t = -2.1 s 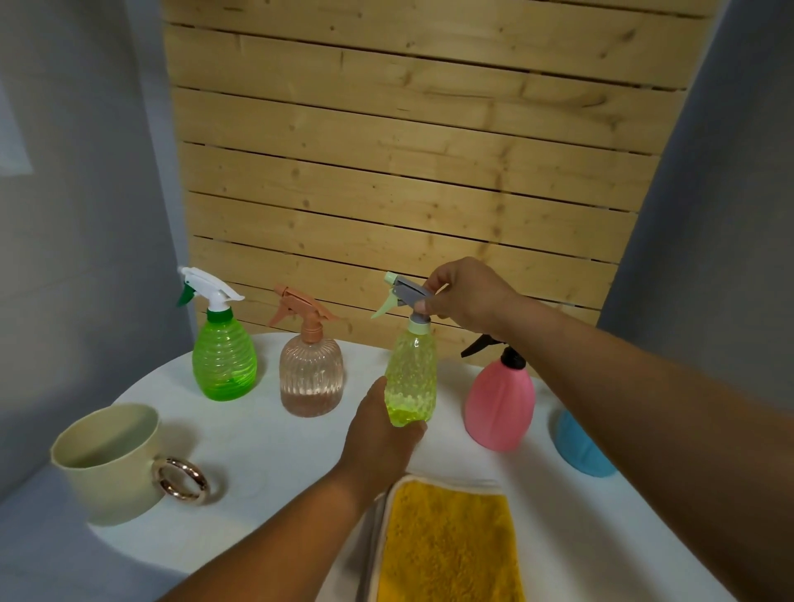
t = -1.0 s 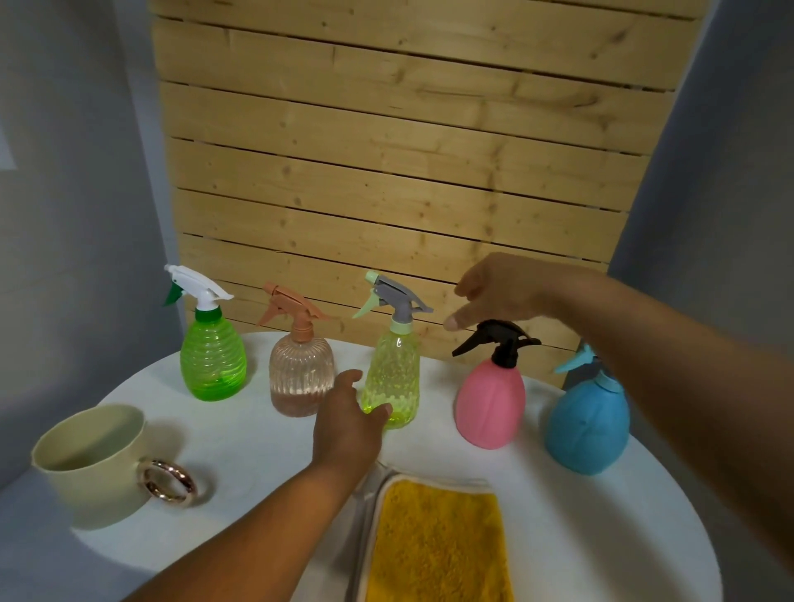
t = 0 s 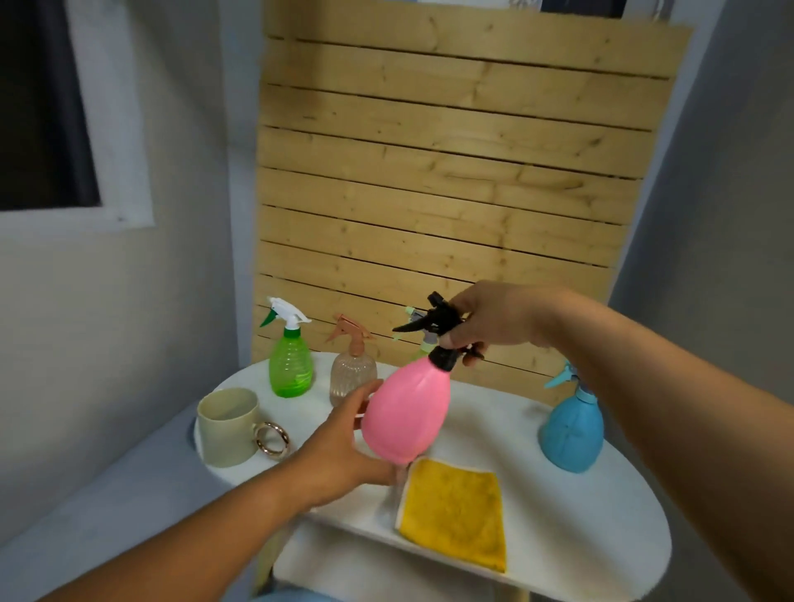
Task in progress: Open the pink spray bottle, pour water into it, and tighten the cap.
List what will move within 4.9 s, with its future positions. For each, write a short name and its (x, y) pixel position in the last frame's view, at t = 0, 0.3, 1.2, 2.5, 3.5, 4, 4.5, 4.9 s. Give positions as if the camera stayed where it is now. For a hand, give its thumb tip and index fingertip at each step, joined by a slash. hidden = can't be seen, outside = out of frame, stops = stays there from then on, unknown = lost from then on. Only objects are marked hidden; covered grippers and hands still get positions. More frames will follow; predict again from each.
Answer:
pink bottle: (407, 411) (327, 456) (267, 523) (227, 514) (207, 532) (200, 552) outside outside
black spray head with tube: (442, 324) (397, 392) (339, 488) (368, 447) (382, 485) stops
cream mug with metal ring handle: (230, 426) (230, 426) (230, 426) (230, 426) (230, 426) (228, 427) (191, 470) (201, 569)
left hand: (409, 476)/(389, 383) (329, 520)/(303, 420) (244, 580)/(237, 507) (186, 492)/(217, 505) outside/(226, 538) outside/(198, 516) outside/(177, 561) outside
right hand: (444, 340)/(441, 335) (397, 394)/(398, 398) (333, 476)/(337, 478) (376, 432)/(380, 430) (395, 441)/(416, 434) (259, 413)/(263, 431) (221, 447)/(245, 465) (220, 552)/(237, 560)

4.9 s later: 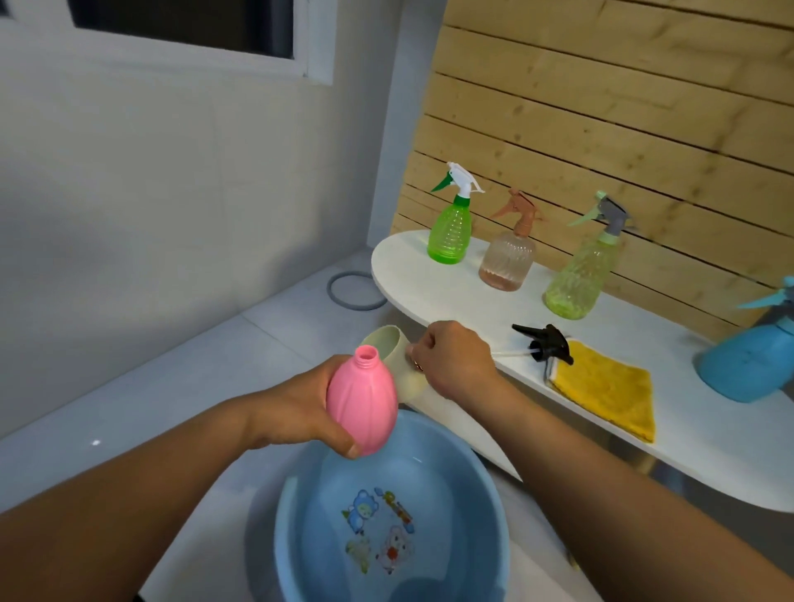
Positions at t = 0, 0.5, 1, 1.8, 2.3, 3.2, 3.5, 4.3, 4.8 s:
pink bottle: (362, 401) (373, 401) (373, 401) (360, 388) (348, 404) (374, 433) (377, 431) stops
cream mug with metal ring handle: (393, 356) (421, 461) (422, 488) (381, 487) (417, 444) (449, 372) (441, 368) (435, 362) (436, 361)
left hand: (359, 458)/(371, 369) (372, 451)/(383, 375) (373, 448)/(379, 371) (360, 433)/(362, 352) (341, 449)/(354, 366) (371, 482)/(383, 393) stops
right hand: (412, 347)/(424, 356) (441, 451)/(441, 458) (441, 485)/(434, 487) (404, 488)/(406, 494) (448, 431)/(454, 434) (479, 350)/(491, 352) (473, 345)/(485, 348) (470, 347)/(477, 344) (469, 349)/(475, 343)

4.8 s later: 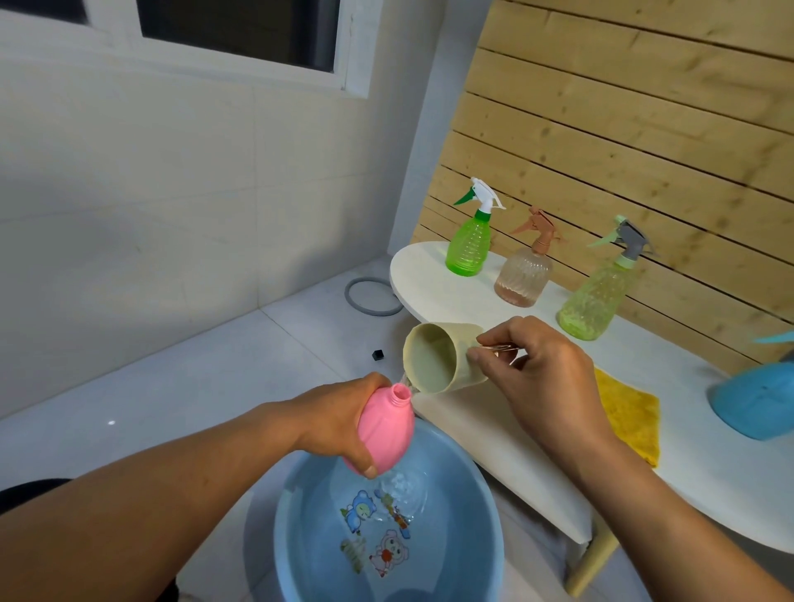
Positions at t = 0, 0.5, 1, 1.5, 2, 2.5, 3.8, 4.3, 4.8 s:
pink bottle: (386, 428) (387, 427) (393, 425) (394, 416) (371, 426) (378, 425) (353, 416) (377, 434) (387, 436)
cream mug with metal ring handle: (443, 357) (443, 349) (446, 332) (447, 346) (422, 386) (416, 463) (403, 453) (446, 387) (443, 368)
left hand: (375, 474)/(394, 389) (377, 472)/(395, 388) (386, 471)/(401, 387) (386, 455)/(401, 380) (360, 466)/(378, 392) (368, 464)/(385, 391) (346, 454)/(361, 382) (371, 478)/(386, 398) (386, 478)/(395, 397)
right hand: (476, 354)/(483, 349) (474, 354)/(480, 348) (477, 348)/(480, 350) (479, 353)/(489, 354) (449, 374)/(462, 382) (438, 447)/(436, 457) (430, 447)/(443, 453) (487, 381)/(503, 386) (479, 359)/(496, 363)

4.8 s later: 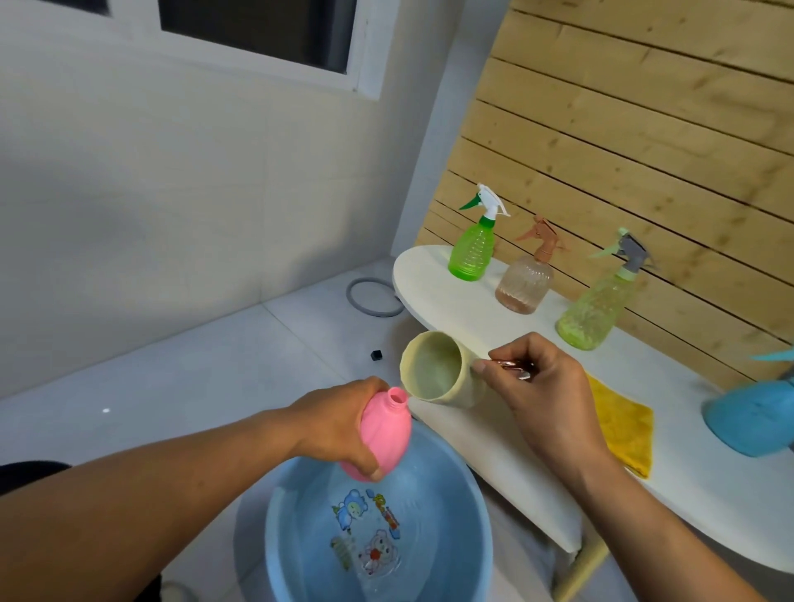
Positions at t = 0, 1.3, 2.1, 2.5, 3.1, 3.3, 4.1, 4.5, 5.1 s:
pink bottle: (383, 433) (386, 429) (394, 426) (395, 424) (365, 423) (370, 413) (377, 411) (361, 407) (366, 409)
cream mug with metal ring handle: (442, 369) (444, 353) (446, 336) (449, 354) (423, 417) (418, 465) (384, 493) (373, 477) (431, 388)
left hand: (380, 475)/(393, 396) (384, 471)/(395, 391) (392, 468)/(403, 388) (396, 465)/(403, 389) (362, 459)/(370, 387) (370, 450)/(373, 378) (377, 451)/(382, 381) (361, 444)/(366, 376) (364, 448)/(366, 377)
right hand: (478, 361)/(494, 365) (476, 360)/(490, 359) (479, 362)/(481, 367) (486, 357)/(499, 364) (452, 402)/(462, 414) (442, 456)/(439, 462) (398, 493)/(391, 497) (398, 475)/(406, 484) (466, 381)/(481, 392)

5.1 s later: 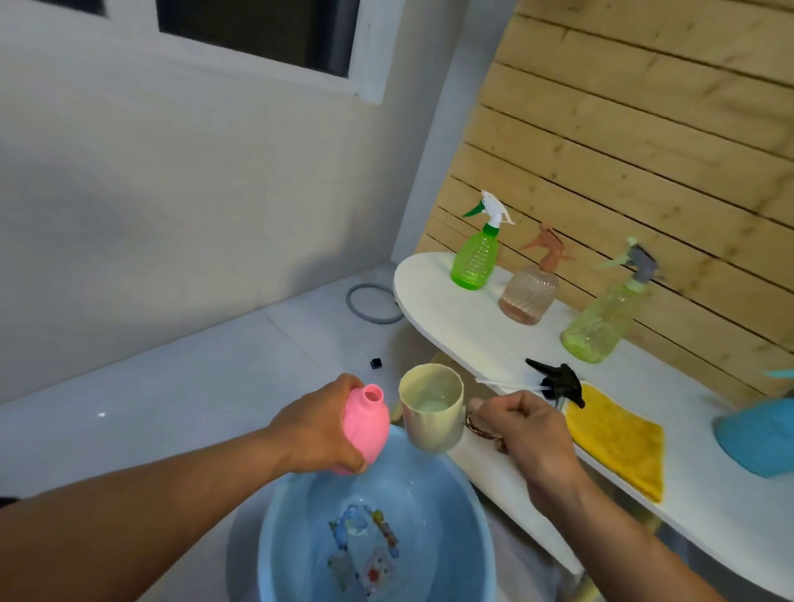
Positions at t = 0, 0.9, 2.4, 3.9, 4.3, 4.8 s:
pink bottle: (365, 426) (385, 433) (388, 434) (368, 425) (380, 429) (387, 425)
cream mug with metal ring handle: (433, 406) (438, 376) (447, 360) (417, 446) (414, 510) (391, 501)
left hand: (363, 468)/(365, 392) (389, 479)/(387, 395) (391, 478)/(390, 396) (372, 464)/(369, 388) (384, 471)/(382, 396) (395, 466)/(390, 394)
right hand: (470, 399)/(485, 410) (476, 369)/(493, 373) (476, 372)/(488, 374) (443, 428)/(451, 440) (427, 491)/(429, 500) (392, 506)/(387, 506)

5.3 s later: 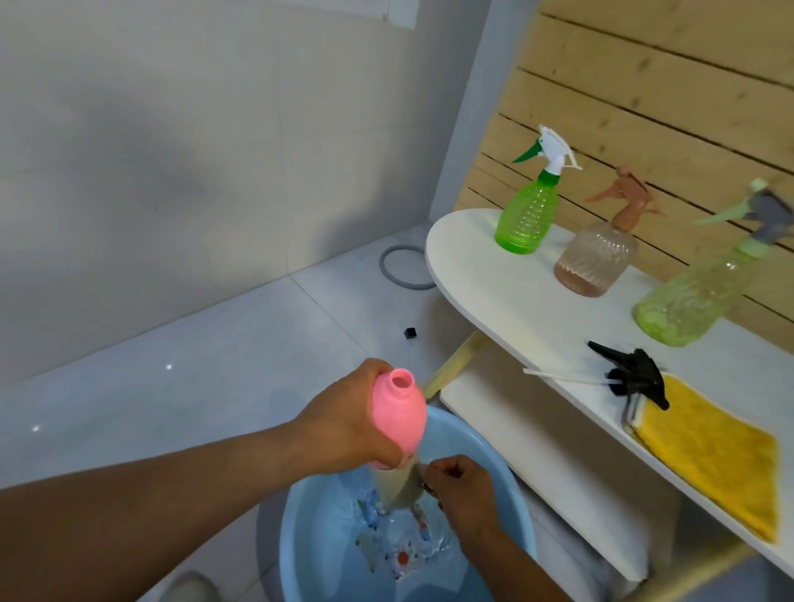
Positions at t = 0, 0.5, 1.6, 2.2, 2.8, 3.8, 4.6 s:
pink bottle: (398, 415) (380, 386) (410, 438) (418, 442) (418, 444) (417, 441) (402, 408)
cream mug with metal ring handle: (398, 482) (436, 430) (486, 381) (488, 385) (491, 374) (480, 361) (438, 487)
left hand: (404, 463)/(400, 374) (390, 430)/(381, 344) (414, 497)/(414, 398) (420, 500)/(418, 399) (420, 503)/(419, 401) (423, 498)/(421, 396) (419, 457)/(400, 366)
right hand: (420, 472)/(432, 481) (473, 427)/(489, 440) (544, 381)/(569, 384) (538, 392)/(564, 393) (538, 395)/(560, 395) (525, 396)/(539, 404) (463, 479)/(462, 488)

